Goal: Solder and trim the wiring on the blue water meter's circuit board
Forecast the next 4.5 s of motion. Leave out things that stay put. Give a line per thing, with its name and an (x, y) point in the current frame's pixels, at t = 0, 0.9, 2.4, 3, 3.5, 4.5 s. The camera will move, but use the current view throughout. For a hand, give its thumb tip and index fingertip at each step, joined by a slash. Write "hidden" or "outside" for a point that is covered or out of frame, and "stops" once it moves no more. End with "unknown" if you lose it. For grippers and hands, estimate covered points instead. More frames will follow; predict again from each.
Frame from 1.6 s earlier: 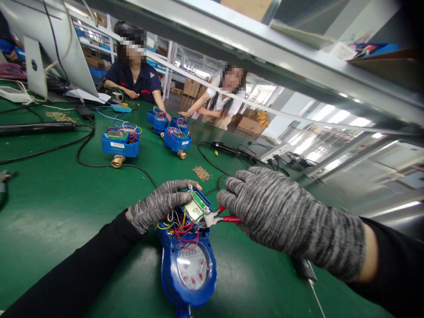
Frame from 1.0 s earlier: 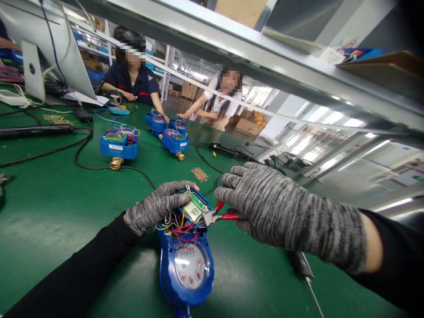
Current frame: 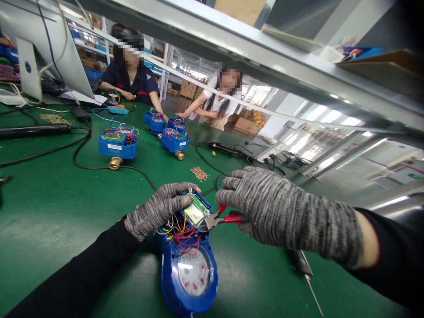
blue water meter with wired circuit board: (188, 250) (191, 251) (190, 228) (189, 237) (190, 242) (192, 243)
red-handled wire cutters: (222, 216) (220, 229) (222, 203) (228, 216) (227, 224) (221, 226)
left hand: (196, 200)/(200, 192) (200, 202)/(201, 193) (191, 206)/(192, 187) (190, 205)/(189, 186) (192, 206)/(190, 188) (190, 208)/(185, 190)
right hand: (237, 214)/(228, 209) (236, 225)/(228, 221) (214, 208)/(206, 200) (232, 217)/(226, 202) (244, 222)/(231, 211) (245, 223)/(227, 212)

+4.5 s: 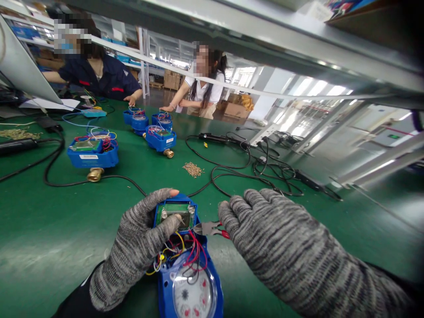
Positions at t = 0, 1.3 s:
blue water meter with wired circuit board: (185, 261) (183, 242)
red-handled wire cutters: (219, 230) (242, 210)
left hand: (180, 217)/(173, 196) (170, 206)/(166, 189)
right hand: (245, 223)/(223, 213) (244, 202)/(242, 203)

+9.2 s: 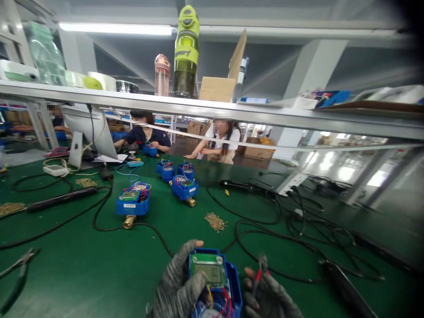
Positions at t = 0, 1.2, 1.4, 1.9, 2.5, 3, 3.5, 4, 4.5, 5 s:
blue water meter with wired circuit board: (212, 292) (218, 310) stops
red-handled wire cutters: (260, 274) (250, 298) stops
left hand: (203, 273)/(199, 247) (202, 275)/(196, 250) (201, 278)/(196, 254) (202, 278)/(200, 256) (202, 276)/(199, 256) (201, 275)/(197, 253) stops
right hand: (267, 278)/(249, 273) (254, 311)/(250, 277) (255, 312)/(251, 279) (259, 309)/(251, 282) (257, 308)/(251, 280) (253, 306)/(248, 280) (256, 306)/(251, 281) (255, 305)/(251, 280) (252, 310)/(250, 282) (254, 306)/(251, 278)

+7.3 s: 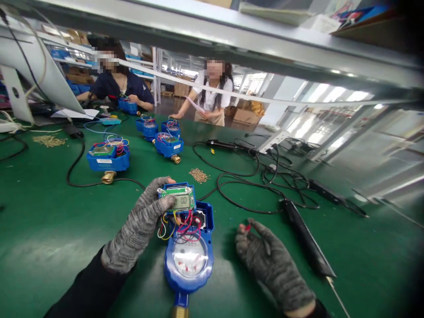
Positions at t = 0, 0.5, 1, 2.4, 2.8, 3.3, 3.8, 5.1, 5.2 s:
blue water meter with wired circuit board: (187, 237) (191, 243) (191, 242) (195, 240) (193, 237) (197, 238) (198, 236) (193, 236) (193, 235)
red-handled wire cutters: (249, 230) (263, 232) (240, 228) (266, 227) (276, 232) stops
left hand: (176, 196)/(172, 182) (198, 195)/(204, 187) (198, 197)/(204, 187) (199, 200)/(193, 182) (185, 203)/(179, 185) (188, 213)/(189, 194) (188, 212)/(188, 192) (186, 202)/(167, 170) (188, 202)/(163, 168)
right hand: (263, 220)/(245, 225) (264, 233)/(260, 214) (243, 226)/(240, 208) (256, 225)/(262, 220) (217, 212)/(211, 216) (222, 213)/(219, 219) (221, 216)/(219, 212) (205, 202)/(202, 204) (204, 203)/(201, 206)

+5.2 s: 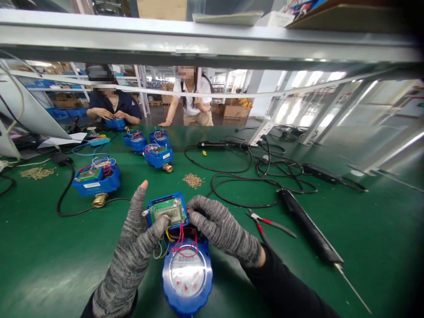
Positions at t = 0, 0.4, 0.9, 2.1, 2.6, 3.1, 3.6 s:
blue water meter with wired circuit board: (183, 250) (179, 250) (184, 251) (186, 253) (179, 258) (180, 256) (182, 254)
left hand: (172, 217)/(147, 184) (178, 219)/(162, 201) (176, 229)/(179, 214) (178, 218)/(177, 217) (180, 218)/(178, 215) (182, 219)/(175, 213) (184, 217)/(181, 206)
right hand: (191, 213)/(189, 217) (191, 215)/(188, 219) (192, 216)/(191, 219) (190, 204)/(187, 201) (192, 236)/(190, 239) (200, 230)/(191, 228) (193, 212)/(194, 214)

